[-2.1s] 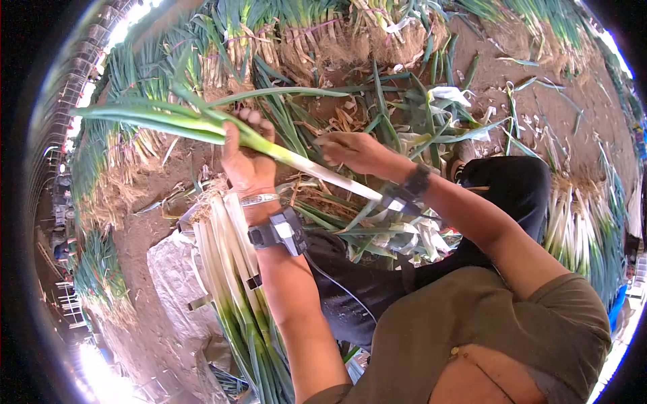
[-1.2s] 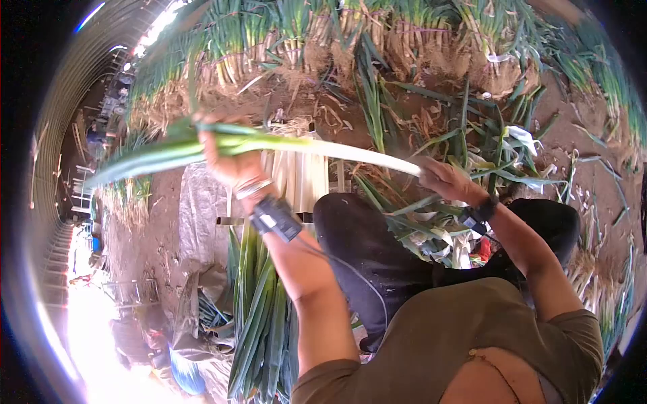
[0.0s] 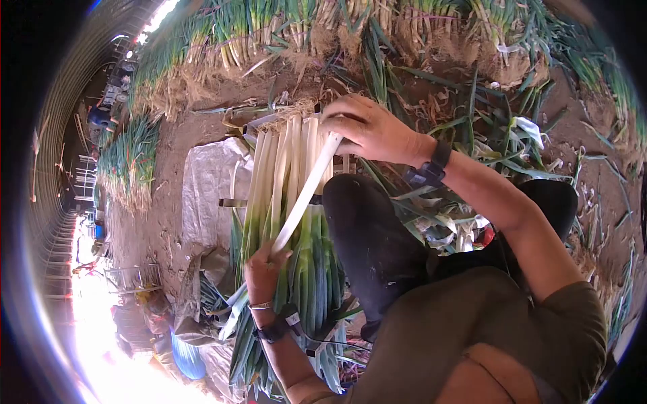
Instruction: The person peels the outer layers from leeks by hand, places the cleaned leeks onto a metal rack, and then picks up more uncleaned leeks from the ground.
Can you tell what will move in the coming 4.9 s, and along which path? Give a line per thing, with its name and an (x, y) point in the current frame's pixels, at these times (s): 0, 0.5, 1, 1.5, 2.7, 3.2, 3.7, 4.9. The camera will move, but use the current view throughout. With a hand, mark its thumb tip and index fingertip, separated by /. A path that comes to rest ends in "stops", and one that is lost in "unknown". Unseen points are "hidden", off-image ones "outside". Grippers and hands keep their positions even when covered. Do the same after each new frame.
leek with long white stalk: (280, 242) (281, 254) (286, 272) (281, 266) (270, 209) (271, 213) (273, 209) (269, 199)
leek with bent green leaves: (381, 91) (381, 91) (381, 91) (381, 91) (381, 91) (389, 74) (390, 76) (421, 67)
left hand: (289, 254)/(275, 241) (288, 265)/(274, 248) (292, 279)/(276, 264) (289, 279)/(277, 264) (269, 208)/(264, 207) (267, 212)/(262, 211) (269, 208)/(264, 208) (415, 73)/(413, 73)
right hand: (339, 150)/(326, 129) (366, 145)/(360, 138) (379, 158)/(380, 152) (450, 71)/(450, 75) (427, 168)/(428, 165) (390, 158)/(396, 159) (390, 162)/(389, 161) (423, 126)/(426, 100)

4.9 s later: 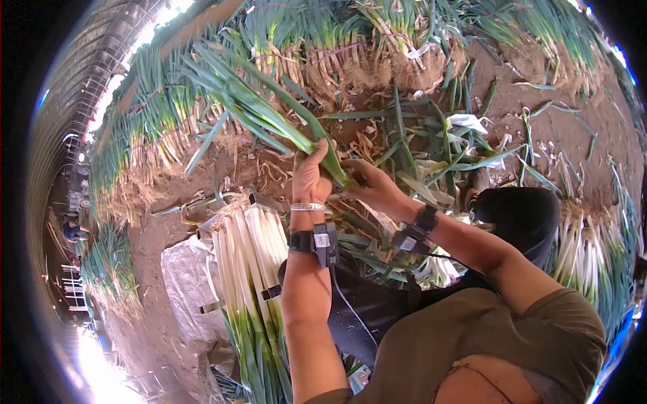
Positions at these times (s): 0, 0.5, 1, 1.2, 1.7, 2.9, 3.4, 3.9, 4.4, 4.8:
leek with bent green leaves: (311, 149) (301, 149) (282, 155) (255, 163) (287, 159) (299, 159) (292, 159) (294, 155) (290, 156) (288, 152)
green outer leek leaf: (303, 113) (318, 142) (328, 173) (381, 221) hidden hidden hidden hidden hidden hidden
long green outer leek leaf: hidden hidden hidden hidden hidden (278, 104) (319, 118) hidden hidden hidden
left hand: (321, 139)/(321, 138) (295, 136)/(298, 130) (261, 138)/(259, 128) (231, 149)/(224, 140) (273, 140)/(259, 132) (297, 131)/(303, 124) (283, 132)/(283, 130) (288, 131)/(287, 132) (286, 134)/(275, 139) (283, 135)/(267, 139)
right hand: (345, 192)/(341, 163) (331, 170)/(335, 153) (364, 201)/(366, 191) (409, 226)/(411, 220) (327, 182)/(321, 150) (330, 174)/(327, 163) (370, 190)/(369, 182) (365, 195)/(360, 174) (363, 193)/(362, 179) (366, 182)/(367, 177)

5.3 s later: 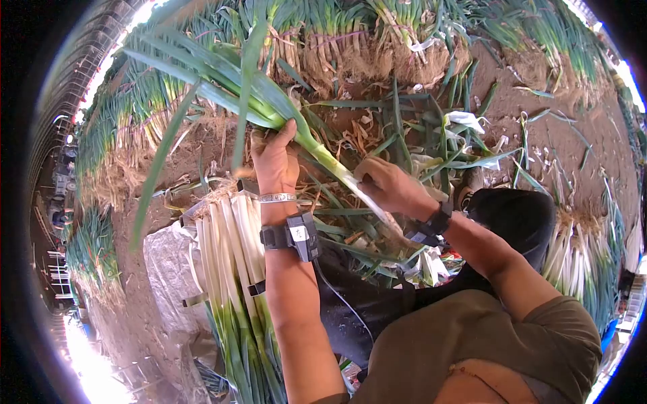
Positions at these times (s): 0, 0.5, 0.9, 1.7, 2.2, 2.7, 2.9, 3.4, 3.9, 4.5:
leek with bent green leaves: (305, 139) (290, 140) (265, 159) (231, 173) (223, 181) (259, 163) (261, 165) (225, 242) (230, 386) (176, 384)
thin pale leek skin: hidden (362, 170) (373, 203) (409, 195) (420, 193) hidden hidden hidden hidden hidden
left hand: (294, 123)/(275, 108) (268, 121)/(269, 115) (223, 136)/(228, 131) (194, 162)/(188, 163) (182, 179)/(177, 185) (222, 153)/(229, 149) (217, 159)/(223, 152) (149, 317)/(137, 313) (238, 387)/(187, 382) (176, 403)/(159, 385)
right hand: (363, 184)/(363, 176) (377, 174)/(381, 171) (388, 197)/(388, 193) (368, 181)/(363, 146) (440, 177)/(437, 183) (364, 160)/(355, 129) (363, 156)/(348, 132) (321, 179)/(305, 164) (250, 305)/(234, 302) (288, 174)/(289, 168)

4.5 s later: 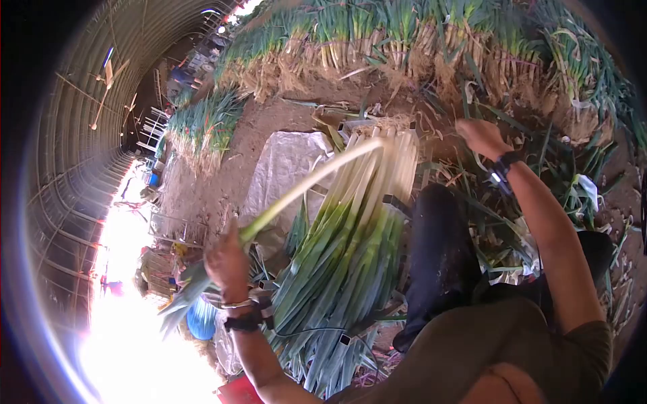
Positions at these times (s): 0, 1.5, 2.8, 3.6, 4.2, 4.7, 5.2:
leek with bent green leaves: (251, 231) (327, 213) hidden hidden hidden hidden hidden
left hand: (233, 245)/(233, 221) (329, 220)/(323, 219) (512, 153)/(505, 134) (516, 167)/(522, 154) (519, 155)/(527, 141) (508, 152)/(511, 143) (511, 132)/(508, 124)
right hand: (462, 134)/(464, 131) (493, 214)/(495, 208) (542, 211)/(542, 212) (537, 136)/(536, 136) (552, 93)/(550, 92) (511, 67)/(510, 59) (502, 58)/(502, 47)

